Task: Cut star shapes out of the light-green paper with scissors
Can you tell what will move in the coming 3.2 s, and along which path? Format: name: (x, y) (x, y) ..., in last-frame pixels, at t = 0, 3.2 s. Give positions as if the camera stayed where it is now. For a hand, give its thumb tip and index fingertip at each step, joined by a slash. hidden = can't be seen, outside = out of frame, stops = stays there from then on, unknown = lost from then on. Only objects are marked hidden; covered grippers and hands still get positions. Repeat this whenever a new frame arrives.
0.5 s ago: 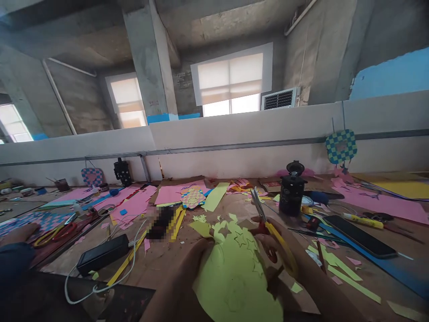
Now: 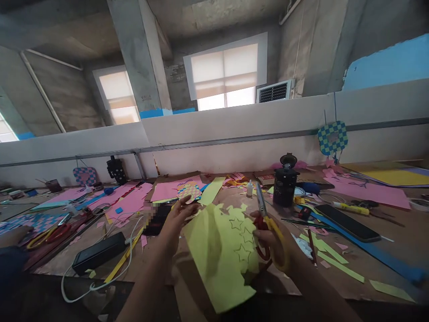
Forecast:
light-green paper sheet with star outlines: (221, 253) (158, 227)
yellow-handled scissors: (267, 225) (306, 224)
brown cardboard sheet: (231, 277) (248, 270)
left hand: (195, 207)/(192, 198) (163, 238)/(167, 230)
right hand: (254, 233)/(252, 218) (289, 222)/(292, 211)

